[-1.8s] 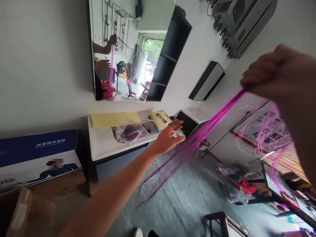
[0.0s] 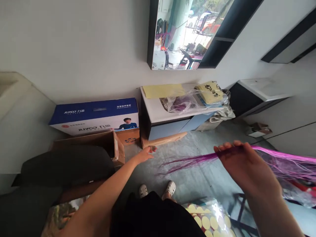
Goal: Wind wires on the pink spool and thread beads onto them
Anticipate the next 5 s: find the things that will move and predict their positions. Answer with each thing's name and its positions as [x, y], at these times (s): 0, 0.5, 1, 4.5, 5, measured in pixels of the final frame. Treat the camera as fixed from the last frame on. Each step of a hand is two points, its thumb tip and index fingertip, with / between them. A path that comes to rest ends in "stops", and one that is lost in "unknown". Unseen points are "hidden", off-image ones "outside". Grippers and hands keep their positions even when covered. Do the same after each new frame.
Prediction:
bundle of pink wires: [242, 151] [266, 170] [276, 167] hidden outside
left hand: [154, 159]/[157, 150] [173, 148]/[171, 148] [189, 159]/[186, 137] [188, 163]/[188, 158] [175, 165]/[173, 166]
right hand: [244, 141]/[240, 146] outside outside unknown

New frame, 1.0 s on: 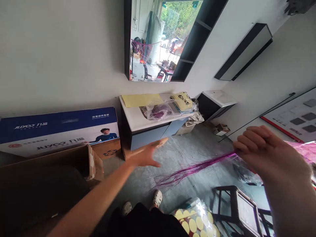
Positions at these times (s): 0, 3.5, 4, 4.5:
bundle of pink wires: [222, 159] hidden [259, 148] [240, 136]
left hand: [166, 164]/[163, 144] [169, 169]/[169, 164] [158, 173]/[156, 175] unknown

